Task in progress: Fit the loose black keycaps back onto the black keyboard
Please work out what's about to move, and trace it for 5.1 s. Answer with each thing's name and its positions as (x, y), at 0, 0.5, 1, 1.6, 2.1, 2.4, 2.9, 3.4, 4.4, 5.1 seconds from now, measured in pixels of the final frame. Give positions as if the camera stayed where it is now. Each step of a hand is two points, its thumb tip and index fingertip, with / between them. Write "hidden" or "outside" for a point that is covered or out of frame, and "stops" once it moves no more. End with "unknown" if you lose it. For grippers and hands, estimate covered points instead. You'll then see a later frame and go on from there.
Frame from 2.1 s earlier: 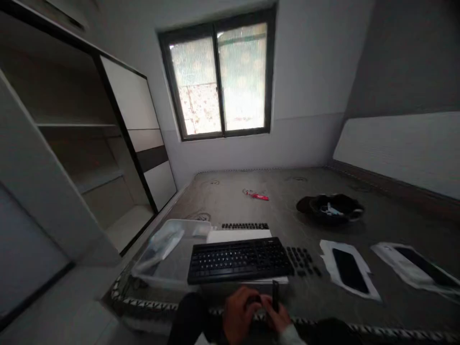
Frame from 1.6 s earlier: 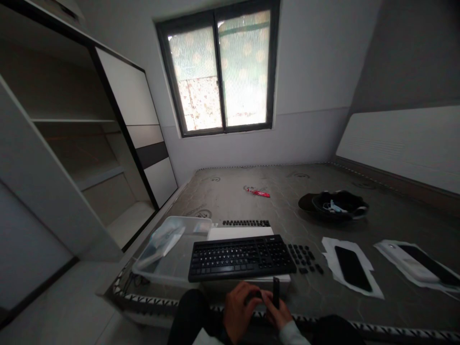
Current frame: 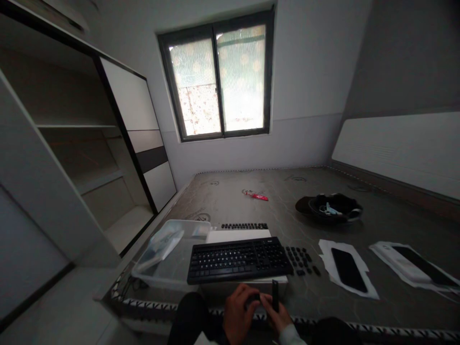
left hand: (260, 302)/(261, 294) (261, 303)/(260, 296) (264, 307)/(259, 300) (265, 311)/(258, 303) (263, 306)/(258, 303) (264, 307)/(258, 302) (251, 291)/(247, 287) (242, 282)/(239, 279) (254, 297)/(257, 286) (255, 293)/(256, 283)
right hand: (263, 297)/(258, 299) (262, 298)/(259, 299) (262, 298)/(260, 301) (262, 298)/(261, 304) (262, 298)/(260, 303) (262, 298)/(260, 305) (263, 295)/(256, 300) (261, 295)/(257, 302) (260, 290)/(256, 295) (259, 287)/(255, 294)

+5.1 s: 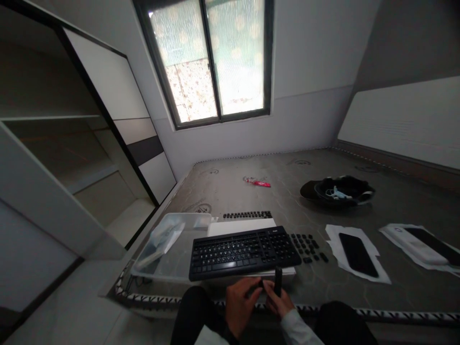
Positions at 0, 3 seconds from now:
black pen-shaped keycap puller: (278, 282) (284, 291)

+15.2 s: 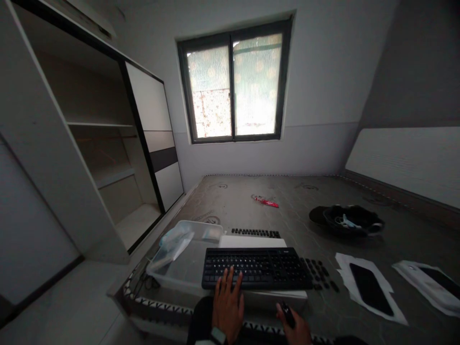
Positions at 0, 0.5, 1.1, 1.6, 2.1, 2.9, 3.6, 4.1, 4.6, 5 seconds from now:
black pen-shaped keycap puller: (288, 315) (278, 278) (269, 242) (264, 240) (258, 236) hidden hidden hidden hidden (248, 251)

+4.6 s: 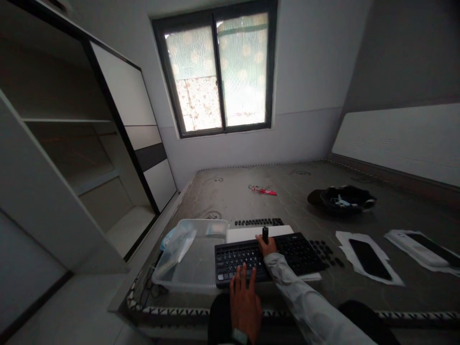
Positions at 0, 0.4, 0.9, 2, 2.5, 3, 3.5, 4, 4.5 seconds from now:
black pen-shaped keycap puller: hidden (259, 243) (276, 231) (269, 248) (281, 249) (284, 270) (283, 299) (280, 307) (279, 303)
left hand: (258, 295)/(255, 269) (256, 294)/(254, 269) (256, 296)/(255, 269) (254, 296)/(255, 270) (255, 296)/(255, 270) (253, 295)/(255, 270) (271, 303)/(272, 302) (269, 295)/(269, 291) (268, 293)/(267, 288)

